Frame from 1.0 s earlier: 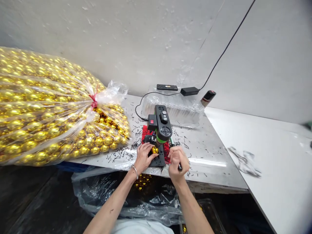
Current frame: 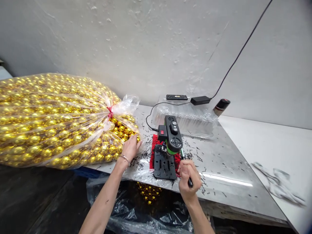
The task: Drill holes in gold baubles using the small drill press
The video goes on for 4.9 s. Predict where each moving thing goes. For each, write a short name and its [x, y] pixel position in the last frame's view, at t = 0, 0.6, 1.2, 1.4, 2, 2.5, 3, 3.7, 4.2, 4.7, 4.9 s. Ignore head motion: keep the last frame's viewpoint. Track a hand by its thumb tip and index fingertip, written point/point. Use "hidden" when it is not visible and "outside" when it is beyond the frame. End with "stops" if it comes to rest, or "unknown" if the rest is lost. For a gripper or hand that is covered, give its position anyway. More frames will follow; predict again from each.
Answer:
gold bauble: [138, 138] [161, 159] [165, 161] [166, 161] [166, 161] [159, 190] hidden hidden hidden hidden hidden
gold bauble: hidden hidden hidden hidden hidden hidden hidden [148, 155] [163, 159] [166, 161] [165, 162]
left hand: [141, 141]/[140, 138] [164, 160]/[161, 155] [166, 163]/[165, 157] [167, 164]/[165, 157] [167, 163]/[166, 157] [152, 176]/[154, 167] [136, 142]/[135, 143] [148, 154]/[149, 147] [164, 162]/[163, 155] [167, 164]/[166, 157] [167, 164]/[166, 158]
right hand: [183, 167]/[180, 177] [185, 166]/[181, 177] [183, 170]/[179, 178] [181, 174]/[176, 179] [183, 172]/[177, 178] [185, 165]/[182, 175] [184, 166]/[179, 174] [184, 167]/[179, 176] [184, 168]/[179, 176] [182, 170]/[178, 178] [182, 173]/[176, 178]

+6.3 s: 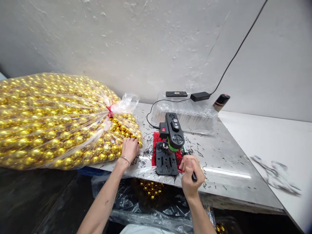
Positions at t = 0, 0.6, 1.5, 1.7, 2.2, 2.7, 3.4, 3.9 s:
drill press lever with black grip: [192, 171] [191, 172] [191, 173] [189, 174] [184, 174] [195, 172] [191, 172] [191, 173]
gold bauble: hidden [139, 144] [167, 157] [167, 158] [167, 159] [164, 190] hidden hidden
left hand: [139, 143]/[140, 143] [141, 145]/[140, 139] [169, 160]/[167, 154] [169, 161]/[167, 154] [169, 161]/[168, 154] [166, 198]/[167, 183] [142, 140]/[145, 139] [143, 150]/[144, 149]
right hand: [187, 162]/[182, 171] [187, 162]/[182, 173] [186, 164]/[182, 173] [185, 167]/[181, 174] [181, 171]/[177, 175] [190, 160]/[186, 170] [187, 163]/[183, 172] [186, 163]/[183, 174]

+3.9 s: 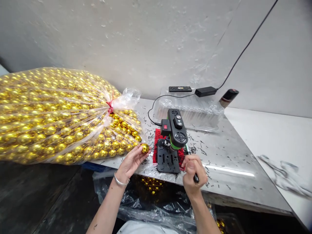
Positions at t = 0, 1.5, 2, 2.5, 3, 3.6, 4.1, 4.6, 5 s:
drill press lever with black grip: [194, 173] [194, 173] [188, 174] [201, 167] [195, 172] stops
gold bauble: [144, 149] [169, 155] [169, 156] [167, 155] hidden hidden hidden hidden hidden
gold bauble: hidden hidden hidden hidden hidden [141, 136] [151, 152] [166, 155] [169, 155]
left hand: [144, 147]/[145, 145] [168, 158]/[168, 152] [169, 158]/[168, 152] [168, 158]/[167, 152] [154, 178]/[158, 172] [145, 137]/[144, 136] [152, 152]/[152, 152] [167, 158]/[166, 151] [171, 158]/[169, 151]
right hand: [189, 162]/[185, 173] [189, 164]/[185, 174] [187, 170]/[179, 172] [195, 155]/[190, 166] [191, 161]/[186, 172] [190, 162]/[185, 172] stops

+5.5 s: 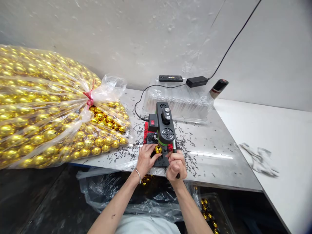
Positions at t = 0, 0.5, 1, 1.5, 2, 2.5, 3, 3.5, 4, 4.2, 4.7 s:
drill press lever with black grip: [177, 169] [187, 167] [184, 169] [182, 169] [181, 169] [181, 170] [181, 169] [182, 170] [177, 169] [176, 168] [190, 165]
gold bauble: hidden hidden hidden hidden [132, 146] [150, 149] [156, 150] [159, 149] [158, 149] [158, 149] [155, 150]
left hand: [160, 152]/[158, 145] [160, 152]/[158, 145] [139, 168]/[142, 161] [129, 126]/[126, 129] [131, 145]/[133, 144] [154, 150]/[151, 144] [158, 153]/[159, 146] [160, 152]/[158, 145] [160, 153]/[158, 146] [160, 152]/[158, 146] [158, 154]/[156, 147]
right hand: [175, 166]/[168, 168] [180, 155]/[175, 165] [178, 157]/[174, 168] [177, 158]/[172, 166] [177, 158]/[172, 168] [176, 158]/[172, 168] [176, 159]/[172, 169] [176, 160]/[172, 168] [175, 166]/[169, 168] [174, 165]/[168, 168] [182, 151]/[178, 163]

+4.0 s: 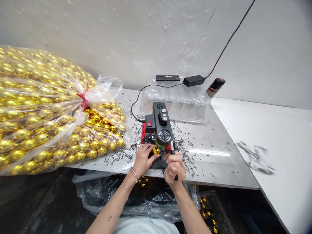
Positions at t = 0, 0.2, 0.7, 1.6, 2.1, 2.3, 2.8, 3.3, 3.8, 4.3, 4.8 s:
drill press lever with black grip: [175, 170] [174, 170] [187, 167] [180, 171] [179, 171] [180, 171] [181, 171] [180, 171] [180, 172] [178, 172] [174, 170]
gold bauble: hidden hidden hidden hidden [114, 131] [122, 144] [151, 150] [154, 151] stops
left hand: [158, 153]/[156, 146] [158, 153]/[156, 146] [156, 155]/[153, 148] [123, 131]/[125, 131] [113, 130]/[116, 127] [119, 143]/[124, 138] [153, 152]/[152, 145] [155, 153]/[154, 147] [155, 152]/[155, 145] [157, 154]/[156, 147] [157, 153]/[157, 146]
right hand: [173, 168]/[167, 170] [172, 167]/[166, 169] [179, 153]/[175, 165] [174, 159]/[171, 170] [174, 160]/[169, 170] [174, 159]/[171, 171] [174, 160]/[170, 169] [174, 160]/[170, 170] [174, 161]/[170, 171] [172, 163]/[168, 172] [172, 168]/[166, 170]

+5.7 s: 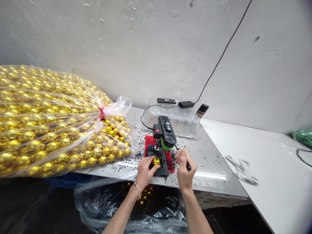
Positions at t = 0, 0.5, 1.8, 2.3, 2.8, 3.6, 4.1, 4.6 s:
drill press lever with black grip: [186, 163] [184, 167] [182, 169] stops
gold bauble: [156, 162] [144, 200] hidden hidden hidden hidden hidden hidden
gold bauble: hidden hidden hidden hidden hidden hidden [126, 135] [137, 157]
gold bauble: hidden hidden hidden hidden hidden hidden [122, 142] [132, 171]
left hand: [158, 165]/[156, 158] [144, 206]/[146, 187] [131, 146]/[133, 140] [131, 143]/[133, 138] [131, 136]/[131, 134] [132, 137]/[130, 133] [127, 132]/[125, 132] [136, 158]/[137, 154]
right hand: [182, 152]/[176, 161] [179, 156]/[175, 163] [177, 161]/[175, 166] [176, 161]/[176, 167] [177, 161]/[175, 168] stops

